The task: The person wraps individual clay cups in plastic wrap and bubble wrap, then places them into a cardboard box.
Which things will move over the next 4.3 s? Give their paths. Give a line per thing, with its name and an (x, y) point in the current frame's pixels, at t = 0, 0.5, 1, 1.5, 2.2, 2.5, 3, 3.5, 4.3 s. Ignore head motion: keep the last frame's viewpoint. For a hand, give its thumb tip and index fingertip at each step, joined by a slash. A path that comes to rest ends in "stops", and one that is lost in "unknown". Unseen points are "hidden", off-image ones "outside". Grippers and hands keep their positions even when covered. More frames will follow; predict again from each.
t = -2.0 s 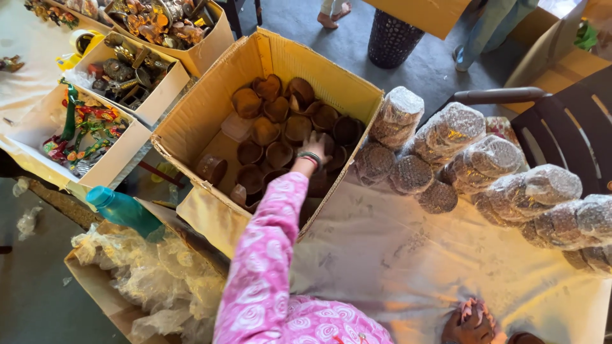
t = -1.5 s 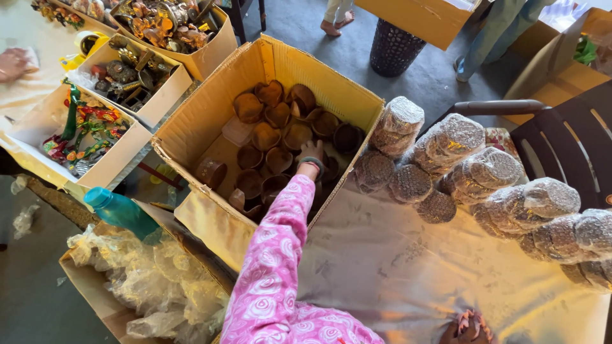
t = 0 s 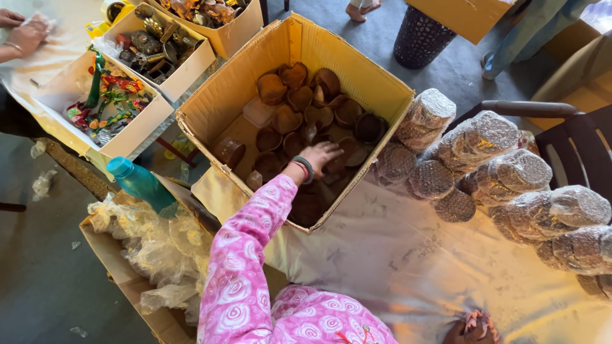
brown clay cup: (333, 161) (327, 156) (329, 152) (366, 171) (408, 265) (412, 259) (411, 268) (417, 267) (410, 273)
pink wiping cloth: (478, 322) (480, 323) (479, 325) (463, 327) (447, 307) (401, 271) (422, 273) (398, 300) (428, 266)
left hand: (324, 174)/(342, 149) (327, 141)/(313, 140) (327, 136)/(317, 135) (354, 163)/(350, 150) (413, 254)/(408, 238) (412, 266)/(415, 243) (414, 268)/(417, 248) (417, 278)/(421, 248) (414, 286)/(414, 266)
right hand: (475, 316)/(482, 318) (471, 317)/(480, 317) (468, 317)/(480, 322) (443, 319)/(464, 316) (449, 299)/(457, 297) (410, 258)/(410, 249) (412, 276)/(413, 270) (406, 281)/(403, 277) (429, 270)/(429, 263)

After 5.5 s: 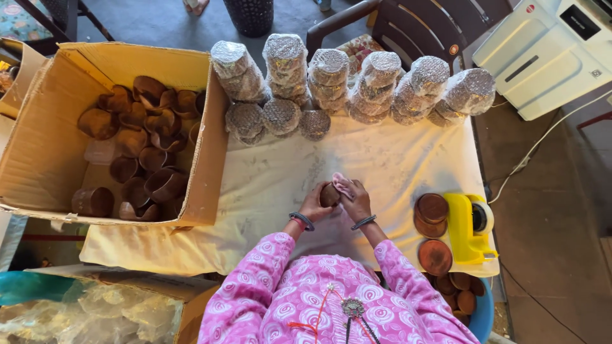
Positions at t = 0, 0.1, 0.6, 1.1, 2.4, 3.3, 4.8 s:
brown clay cup: (329, 195) (331, 198) (323, 206) (326, 197) (325, 193) (330, 192) (335, 190)
pink wiping cloth: (341, 185) (347, 191) (337, 196) (340, 192) (335, 197) (336, 193) hidden
left hand: (335, 208)/(331, 182) (334, 212)/(330, 186) (322, 222)/(319, 199) (332, 210)/(326, 186) (326, 186)/(317, 173) (328, 179)/(331, 174) (340, 180)/(339, 166)
right hand: (341, 191)/(340, 180) (346, 187)/(348, 181) (334, 185)/(336, 186) (337, 187)/(341, 182) (339, 191)/(341, 184) (335, 203)/(330, 189) (347, 201)/(340, 189)

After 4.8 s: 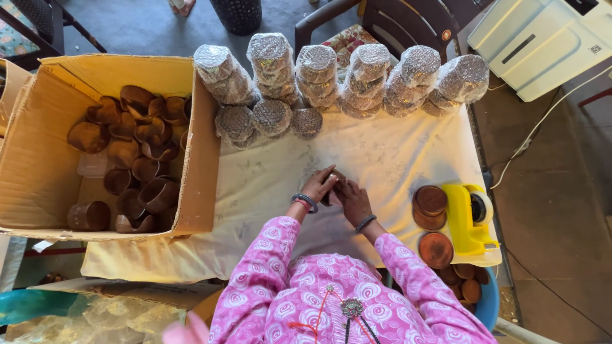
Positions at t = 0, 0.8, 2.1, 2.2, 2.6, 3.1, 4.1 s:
pink wiping cloth: hidden (330, 202) (347, 174) (348, 174) (336, 202) (333, 188) (325, 203)
left hand: (335, 177)/(334, 163) (332, 184)/(328, 169) (337, 183)/(327, 165) (337, 184)/(326, 165) (330, 179)/(322, 165) (327, 177)/(320, 170) (333, 179)/(331, 171)
right hand: (344, 198)/(336, 187) (323, 208)/(324, 200) (338, 198)/(333, 183) (337, 200)/(332, 187) (340, 201)/(335, 194) (332, 184)/(337, 178) (331, 214)/(321, 195)

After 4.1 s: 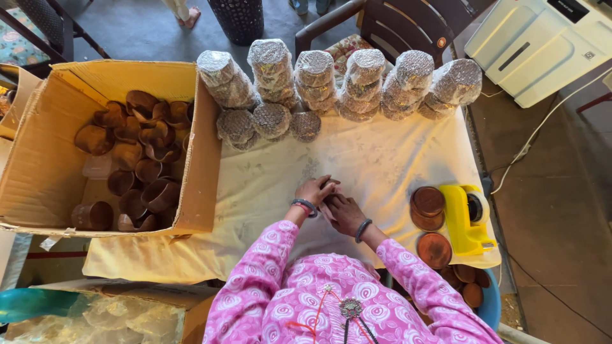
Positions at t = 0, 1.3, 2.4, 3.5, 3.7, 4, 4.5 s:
brown clay cup: (329, 191) (342, 184) (328, 195) (331, 194) (329, 192) (328, 189) (337, 188)
pink wiping cloth: (327, 208) (355, 186) (343, 197) (358, 196) (338, 194) (340, 188) (335, 207)
left hand: (334, 184)/(332, 176) (347, 188)/(339, 168) (323, 178)/(319, 174) (330, 178)/(326, 173) (332, 176)/(327, 171) (329, 180)/(322, 173) (335, 189)/(327, 176)
right hand: (333, 219)/(322, 200) (342, 202)/(337, 193) (342, 197)/(348, 185) (356, 197)/(358, 187) (338, 204)/(339, 187) (328, 210)/(325, 195) (334, 196)/(330, 194)

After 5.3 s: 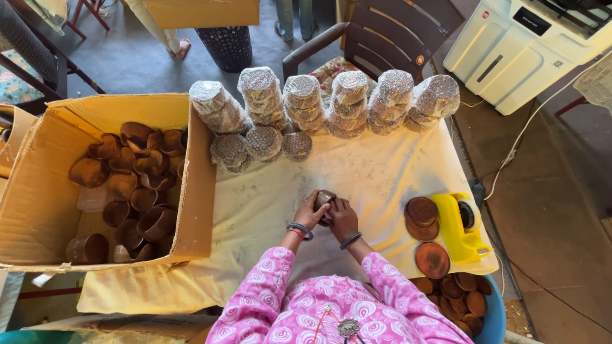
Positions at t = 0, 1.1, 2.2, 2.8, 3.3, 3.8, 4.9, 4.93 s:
brown clay cup: (324, 204) (319, 205) (323, 197) (321, 206) (321, 210) (327, 218) (318, 206) (318, 205)
pink wiping cloth: hidden (320, 199) (341, 200) (342, 209) (336, 199) (335, 201) hidden hidden
left hand: (329, 204)/(316, 187) (322, 205)/(313, 190) (328, 205)/(313, 186) (317, 211)/(310, 198) (325, 217)/(316, 202) (326, 208)/(322, 203) (324, 209)/(311, 192) (324, 210)/(311, 192)
right hand: (326, 214)/(328, 202) (324, 208)/(317, 195) (330, 218)/(326, 202) (336, 200)/(336, 193) (335, 201)/(335, 189) (336, 206)/(332, 192) (321, 218)/(321, 200) (321, 218)/(322, 200)

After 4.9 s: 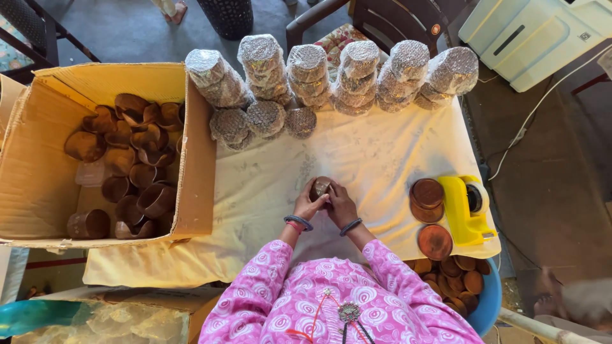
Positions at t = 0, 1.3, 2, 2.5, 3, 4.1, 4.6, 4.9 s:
brown clay cup: (321, 189) (328, 188) (320, 185) (321, 185) (324, 184) (323, 188) (323, 192) (326, 201)
pink wiping cloth: hidden (347, 201) (332, 184) (331, 184) (330, 185) (340, 202) (340, 188) (331, 189)
left hand: (328, 195)/(315, 176) (326, 194)/(317, 176) (326, 191)/(317, 182) (324, 194)/(314, 183) (327, 197)/(314, 171) (321, 198)/(311, 174) (321, 207)/(310, 180) (321, 201)/(319, 178)
right hand: (324, 203)/(326, 184) (341, 190)/(342, 184) (330, 194)/(330, 173) (322, 199)/(323, 186) (329, 190)/(327, 179) (341, 198)/(342, 188) (337, 191)/(338, 180) (334, 193)/(328, 180)

